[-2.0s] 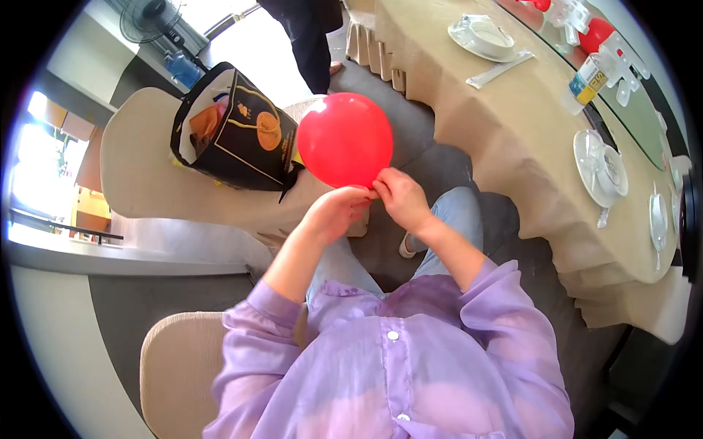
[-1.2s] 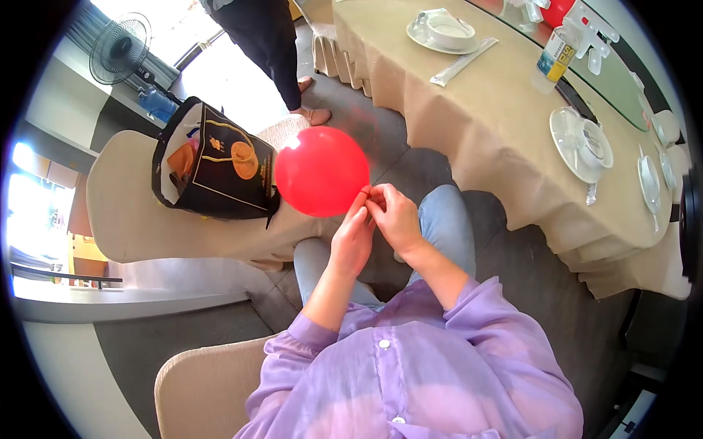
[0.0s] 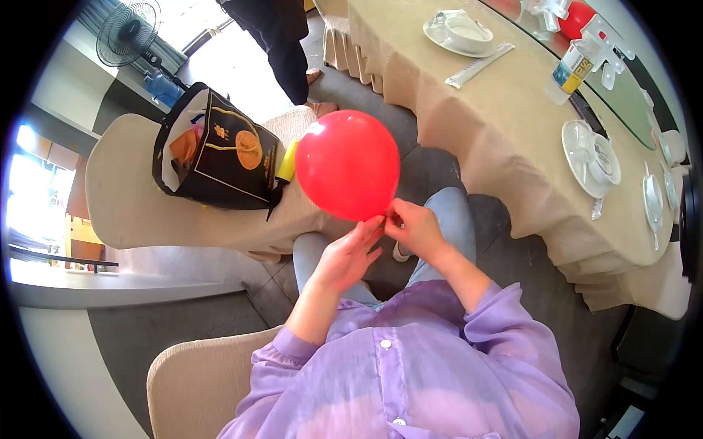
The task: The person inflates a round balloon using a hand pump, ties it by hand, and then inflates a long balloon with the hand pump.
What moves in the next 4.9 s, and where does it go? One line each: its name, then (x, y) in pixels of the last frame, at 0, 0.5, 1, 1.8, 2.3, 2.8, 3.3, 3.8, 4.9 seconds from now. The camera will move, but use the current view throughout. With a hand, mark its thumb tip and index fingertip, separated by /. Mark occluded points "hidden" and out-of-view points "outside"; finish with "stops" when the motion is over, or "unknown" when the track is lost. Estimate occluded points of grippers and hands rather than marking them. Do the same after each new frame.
inflated red round balloon: (347, 165) (337, 174) (349, 178) (373, 154) (390, 164) (378, 161) (387, 181) outside (529, 21)
left hand: (358, 222)/(382, 216) (361, 229)/(378, 218) (367, 237)/(386, 222) (375, 218)/(372, 216) (386, 237)/(380, 237) (378, 245)/(375, 240) (379, 248)/(373, 241) (365, 13)/(366, 11) outside
right hand: (390, 220)/(395, 217) (383, 218)/(384, 214) (395, 224)/(400, 220) (394, 215)/(397, 210) (403, 209)/(386, 220) (383, 234)/(381, 226) (385, 250)/(381, 234) (420, 257)/(413, 256) (424, 241)/(410, 246)

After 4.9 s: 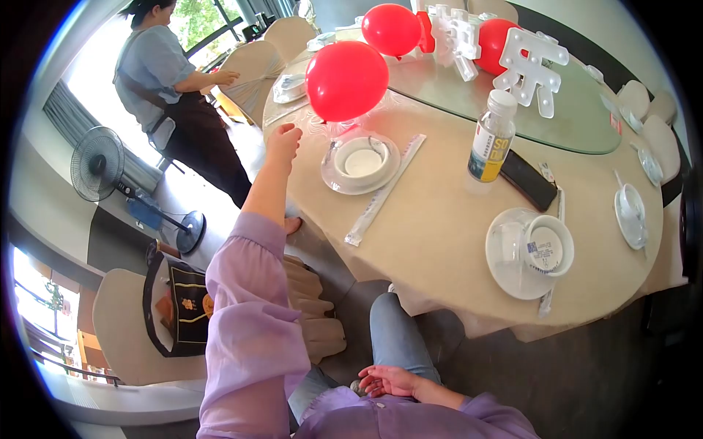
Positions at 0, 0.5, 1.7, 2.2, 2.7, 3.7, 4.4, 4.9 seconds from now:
long yellow balloon: hidden hidden hidden (147, 250) (205, 341) (251, 386) (249, 379) (271, 354)
yellow and black hand pump: (248, 318) (248, 318) (248, 318) (248, 318) (248, 318) (255, 307) (260, 314) (327, 406)
black and gold tote bag: (180, 305) (180, 305) (210, 298) (204, 294) stops
left hand: (298, 131)/(295, 126) (157, 287)/(156, 279) (173, 285)/(170, 279) (133, 244)/(141, 244) (198, 329)/(209, 339) (246, 383)/(252, 380) (244, 380)/(252, 372) (271, 353)/(278, 347)
right hand: (372, 371)/(362, 375) (356, 374)/(351, 378) (211, 350)/(208, 343) (234, 292)/(231, 287) (206, 344)/(202, 316) (250, 319)/(266, 311) (267, 315)/(260, 309) (336, 413)/(341, 390)

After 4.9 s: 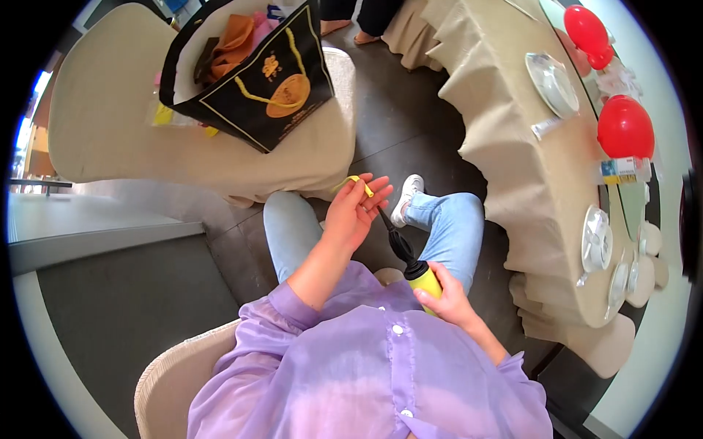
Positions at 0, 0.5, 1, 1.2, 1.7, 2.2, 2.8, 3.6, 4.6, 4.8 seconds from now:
long yellow balloon: (356, 181) (372, 186) (426, 191) (423, 190) (438, 205) (451, 207) (452, 213) (433, 224) (450, 221) (458, 213)
yellow and black hand pump: (422, 280) (429, 282) (444, 291) (445, 296) (452, 302) (458, 308) (456, 309) (449, 307) (430, 303) (425, 305)
left hand: (359, 181)/(370, 177) (383, 190)/(392, 185) (427, 188)/(432, 186) (426, 190)/(433, 187) (441, 205)/(449, 203) (452, 209)/(458, 207) (455, 216)/(459, 214) (437, 232)/(440, 224) (449, 215)/(460, 231) (460, 213)/(468, 228)
right hand: (416, 292)/(424, 265) (421, 290)/(428, 263) (439, 299)/(453, 276) (437, 305)/(449, 278) (451, 313)/(461, 287) (454, 322)/(466, 297) (452, 321)/(466, 299) (441, 318)/(465, 298) (436, 316)/(434, 292) (433, 316)/(429, 293)

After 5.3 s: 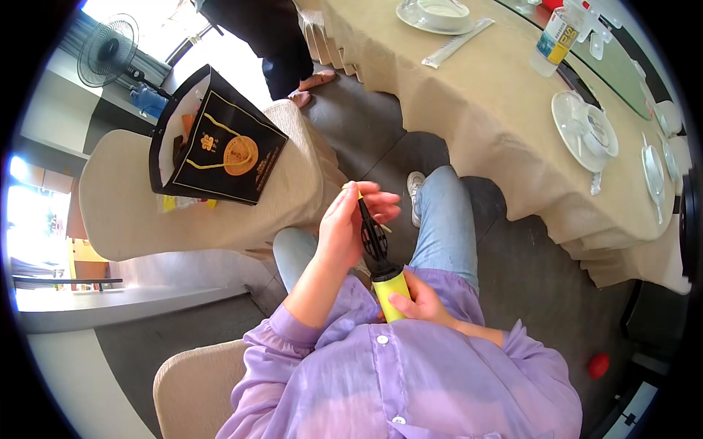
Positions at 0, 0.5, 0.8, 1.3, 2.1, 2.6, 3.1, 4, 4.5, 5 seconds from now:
long yellow balloon: (351, 190) (350, 191) (313, 172) (334, 158) (322, 162) (315, 164) (352, 161) (349, 152) (333, 153) (357, 161)
yellow and black hand pump: (390, 289) (384, 283) (365, 247) (395, 259) (360, 239) (361, 232) (396, 256) (388, 264) (393, 259) (393, 273)
left hand: (357, 186)/(375, 198) (356, 193)/(366, 201) (319, 170)/(328, 174) (340, 155)/(347, 160) unknown
right hand: (390, 299)/(384, 282) (387, 282)/(379, 274) (376, 277)/(376, 275) (401, 295)/(402, 289) (372, 265)/(370, 272) (372, 252)/(368, 263) (391, 265)/(383, 275) (385, 291)/(382, 285) (394, 280)/(391, 279) (391, 300)/(389, 288)

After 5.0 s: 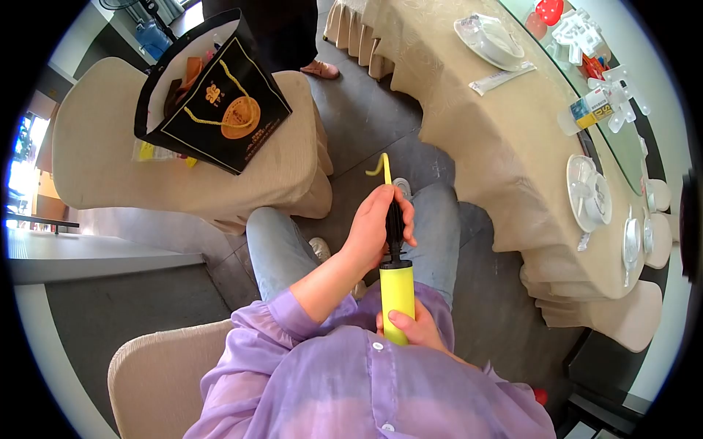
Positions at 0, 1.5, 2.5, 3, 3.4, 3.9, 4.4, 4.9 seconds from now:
long yellow balloon: (384, 164) (353, 137) (250, 120) (295, 152) (315, 137) stops
yellow and black hand pump: (397, 288) (386, 252) (398, 267) (403, 224) (389, 203) (381, 192) (385, 188) (410, 156)
left hand: (390, 187)/(401, 199) (360, 150)/(369, 163) (288, 132)/(290, 145) (336, 120)/(330, 131) (266, 61)/(269, 74) (276, 8)/(276, 9) (248, 22)/(240, 25) (302, 64)/(296, 70)
right hand: (388, 314)/(385, 300) (390, 275)/(381, 273) (402, 290)/(398, 283) (404, 239)/(402, 239) (385, 216)/(387, 217) (377, 204)/(382, 205) (382, 197)/(389, 200) (408, 157)/(417, 175)

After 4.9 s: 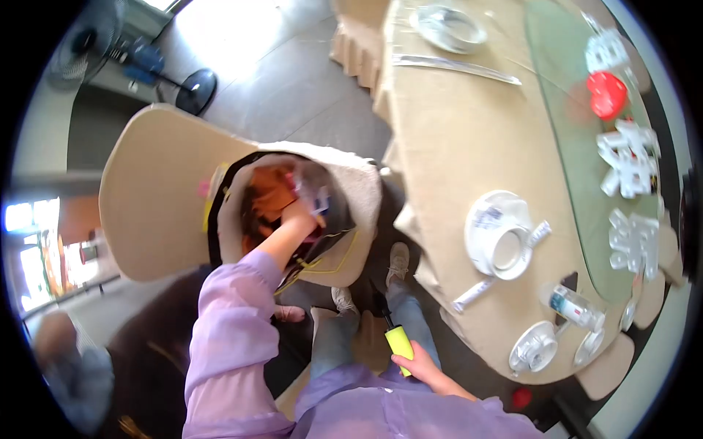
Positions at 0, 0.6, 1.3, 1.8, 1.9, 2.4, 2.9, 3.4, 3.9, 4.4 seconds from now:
yellow and black hand pump: (398, 341) (434, 349) (566, 365) (578, 332) (569, 324) (503, 368) (485, 369) (493, 374) (403, 362) (265, 371)
uninflated red balloon: hidden (280, 198) (547, 362) (555, 331) (545, 317) (425, 212) (413, 195) (464, 214) (353, 191) (209, 268)
left hand: (312, 211)/(308, 210) (297, 197)/(290, 197) (565, 340)/(550, 342) (542, 341)/(540, 333) (529, 326)/(534, 330) (418, 204)/(442, 198) (404, 189)/(431, 186) (467, 222)/(478, 208) (352, 210)/(369, 219) (208, 290)/(220, 292)
right hand: (392, 356)/(401, 349) (433, 376)/(441, 349) (551, 391)/(554, 362) (573, 358)/(558, 330) (563, 351)/(550, 319) (492, 404)/(497, 367) (477, 399)/(486, 364) (475, 389)/(511, 358) (418, 364)/(414, 342) (347, 258)/(355, 261)

